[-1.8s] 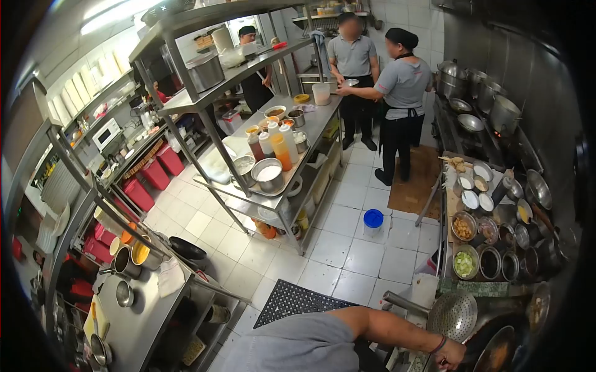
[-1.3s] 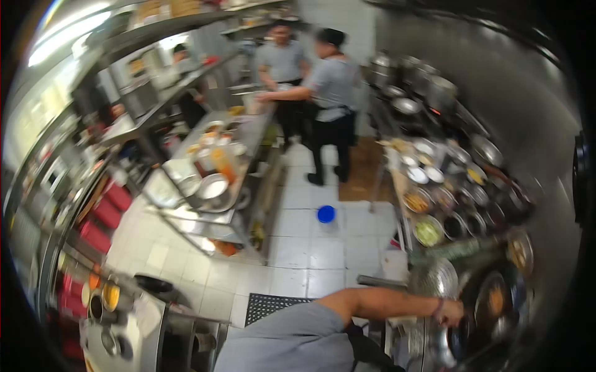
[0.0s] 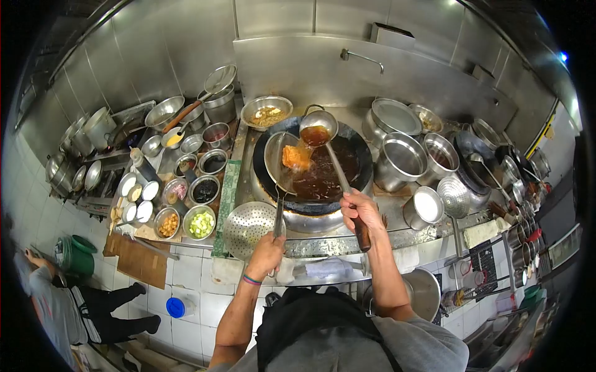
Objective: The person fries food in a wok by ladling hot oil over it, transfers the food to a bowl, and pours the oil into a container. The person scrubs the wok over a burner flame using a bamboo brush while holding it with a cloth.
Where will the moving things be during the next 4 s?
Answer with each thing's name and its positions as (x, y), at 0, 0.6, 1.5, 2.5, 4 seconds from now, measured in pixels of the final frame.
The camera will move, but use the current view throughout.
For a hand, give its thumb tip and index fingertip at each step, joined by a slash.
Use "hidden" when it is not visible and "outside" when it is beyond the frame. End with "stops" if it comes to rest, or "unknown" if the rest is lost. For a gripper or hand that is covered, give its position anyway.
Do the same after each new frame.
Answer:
steel ladle with wooden grip: (319, 128) (334, 135) (302, 128) (316, 133) (308, 124)
right hand: (346, 193)/(348, 195) (348, 212)/(349, 200) (333, 207)/(331, 198) (347, 211)/(344, 206) (333, 198)/(333, 196)

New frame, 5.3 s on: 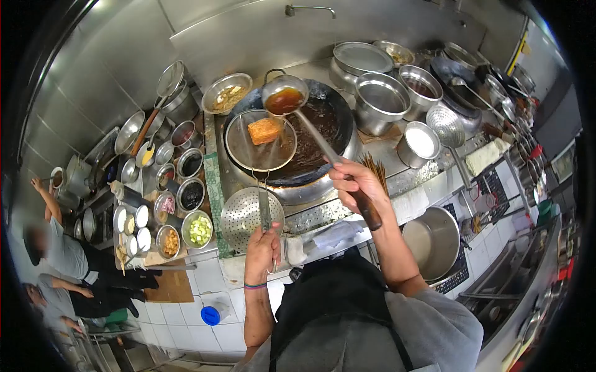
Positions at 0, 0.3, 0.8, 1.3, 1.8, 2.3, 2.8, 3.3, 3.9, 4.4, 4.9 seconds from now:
wire mesh strainer: (261, 141) (264, 140) (259, 141) (255, 141) (256, 142) (249, 144) (245, 148) (238, 152) (236, 151) stops
steel ladle with wooden grip: (285, 95) (271, 91) (307, 99) (299, 106) (262, 93) (308, 103) (285, 111) (251, 104) (291, 129) (250, 110) (291, 119)
orange fried fillet: (264, 130) (267, 129) (260, 130) (257, 131) (257, 130) (250, 134) (246, 138) (238, 143) (236, 143) stops
right hand: (340, 164)/(333, 160) (313, 168)/(313, 165) (336, 177)/(335, 162) (346, 175)/(348, 173) (319, 183)/(315, 163) (340, 185)/(341, 171) (336, 176)/(331, 175) (298, 189)/(300, 171) (335, 196)/(335, 199) (304, 190)/(303, 178) (321, 198)/(321, 187)

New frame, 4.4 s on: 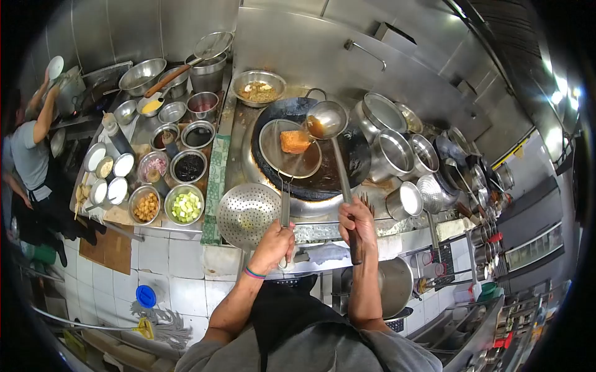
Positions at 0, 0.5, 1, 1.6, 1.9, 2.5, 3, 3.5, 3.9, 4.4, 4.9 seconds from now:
wire mesh strainer: (291, 149) (286, 148) (276, 153) (302, 147) (317, 147) (335, 142) (302, 148) (293, 146) (310, 159) (305, 150) (298, 145)
steel ladle with wooden grip: (327, 120) (346, 143) (326, 144) (346, 102) (367, 100) (355, 121) (355, 121) (342, 141) (331, 128) (357, 129) (336, 124)
orange fried fillet: (295, 141) (290, 142) (279, 147) (307, 140) (321, 140) (354, 126) (307, 142) (296, 142) (312, 154) (309, 145) (303, 141)
left hand: (291, 229)/(294, 226) (287, 225)/(290, 226) (290, 218)/(287, 227) (301, 223)/(303, 224) (312, 226)/(313, 223) (319, 225)/(320, 220) (295, 220)/(298, 218) (296, 222)/(298, 217) (299, 224)/(305, 218) (296, 227)/(300, 222) (294, 226)/(293, 235)
right hand: (347, 204)/(345, 195) (346, 216)/(347, 208) (364, 217)/(354, 211) (361, 205)/(361, 187) (373, 198)/(370, 181) (359, 204)/(356, 193) (355, 202)/(363, 185) (366, 201)/(359, 198) (360, 205)/(354, 197) (358, 208)/(358, 196) (370, 193)/(358, 187)

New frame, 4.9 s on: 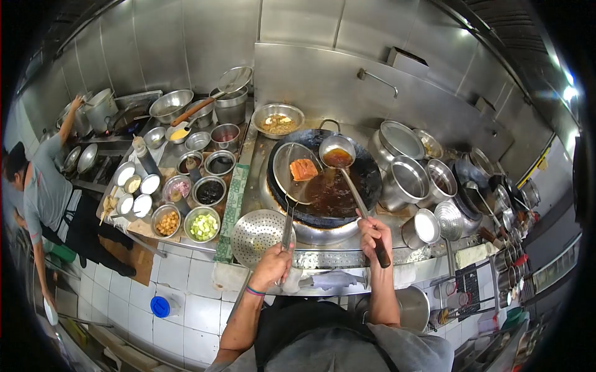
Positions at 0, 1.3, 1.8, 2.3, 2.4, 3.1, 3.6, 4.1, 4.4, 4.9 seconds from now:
wire mesh strainer: (298, 173) (297, 175) (300, 178) (300, 177) (300, 177) (311, 180) (324, 186) (338, 191) (339, 192) (325, 183)
steel ladle with wooden grip: (337, 153) (345, 172) (325, 153) (349, 160) (349, 167) (336, 153) (370, 170) (367, 171) (356, 164) (373, 172)
orange fried fillet: (303, 169) (301, 170) (303, 173) (304, 173) (304, 171) (314, 176) (328, 182) (341, 188) (343, 190) (329, 178)
left hand: (292, 247)/(291, 256) (292, 251)/(296, 247) (294, 252)/(298, 246) (294, 252)/(298, 247) (295, 252)/(299, 246) (298, 247)/(303, 242) (290, 235)/(298, 234) (289, 226)/(301, 225) (287, 226)/(301, 226) (289, 253)/(294, 249)
right hand: (372, 219)/(359, 213) (364, 234)/(366, 236) (357, 233)/(350, 222) (354, 240)/(358, 222) (354, 242)/(355, 228) (355, 236)/(352, 222) (364, 242)/(367, 227) (375, 244)/(375, 242) (365, 248)/(360, 231) (366, 245)/(368, 230)

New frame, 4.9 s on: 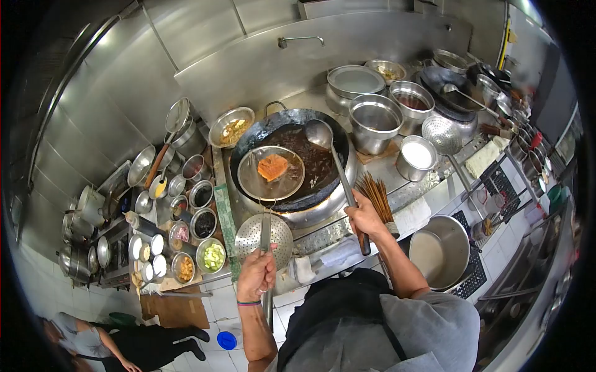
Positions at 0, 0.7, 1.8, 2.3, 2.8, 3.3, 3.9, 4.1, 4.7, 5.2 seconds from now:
wire mesh strainer: (271, 173) (261, 172) (244, 182) (248, 179) (250, 161) (275, 164) (257, 171) (253, 173) (254, 174) (246, 177)
steel ladle with wooden grip: (319, 134) (260, 134) (244, 148) (252, 113) (276, 120) (291, 129) (307, 136) (294, 142) (253, 134) (290, 152)
orange fried fillet: (273, 166) (266, 166) (245, 177) (248, 173) (252, 154) (294, 138) (257, 164) (255, 164) (255, 168) (247, 170)
left hand: (269, 253)/(275, 247) (273, 254)/(278, 248) (270, 252)/(273, 249) (266, 252)/(273, 244) (269, 254)/(275, 246) (285, 247)/(291, 240) (285, 240)/(288, 235) (288, 241)/(290, 236) (283, 246)/(286, 240) (283, 249)/(286, 244)
right hand: (348, 209)/(345, 192) (318, 193)/(312, 183) (311, 202)/(301, 194) (308, 225)/(315, 197) (319, 218)/(320, 201) (335, 217)/(334, 197) (342, 198)/(342, 195) (343, 187)/(340, 188) (309, 200)/(304, 189) (331, 202)/(329, 202)

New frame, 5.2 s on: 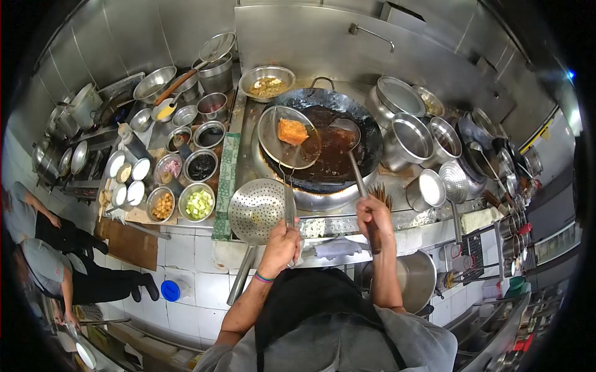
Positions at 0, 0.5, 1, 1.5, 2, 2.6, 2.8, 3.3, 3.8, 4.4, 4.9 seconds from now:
wire mesh strainer: (289, 138) (285, 140) (287, 140) (289, 139) (315, 143) (326, 130) (330, 130) (328, 142) (361, 137) (430, 127) (442, 135)
steel ladle with wooden grip: (344, 134) (324, 123) (302, 107) (318, 61) (369, 43) (346, 79) (357, 47) (362, 82) (370, 121) (453, 134) (468, 175)
orange fried fillet: (292, 131) (288, 134) (289, 134) (292, 133) (318, 137) (330, 124) (333, 123) (330, 134) (368, 125) (450, 136) (465, 177)
left hand: (297, 227)/(300, 222) (290, 227)/(294, 220) (289, 225)/(294, 221) (288, 226)/(293, 219) (287, 227)/(293, 221) (297, 231)/(305, 222) (300, 231)/(307, 223) (298, 240)/(305, 232) (328, 239)/(333, 230) (399, 199)/(401, 195) (411, 194)/(410, 194)
right hand: (362, 199)/(359, 198) (365, 188)/(353, 182) (335, 201)/(336, 182) (347, 204)/(356, 182) (365, 203)/(381, 173) (363, 206)/(372, 181) (368, 198)/(382, 174) (365, 204)/(375, 187) (376, 218)/(376, 215) (435, 214)/(433, 215) (446, 239)/(444, 236)

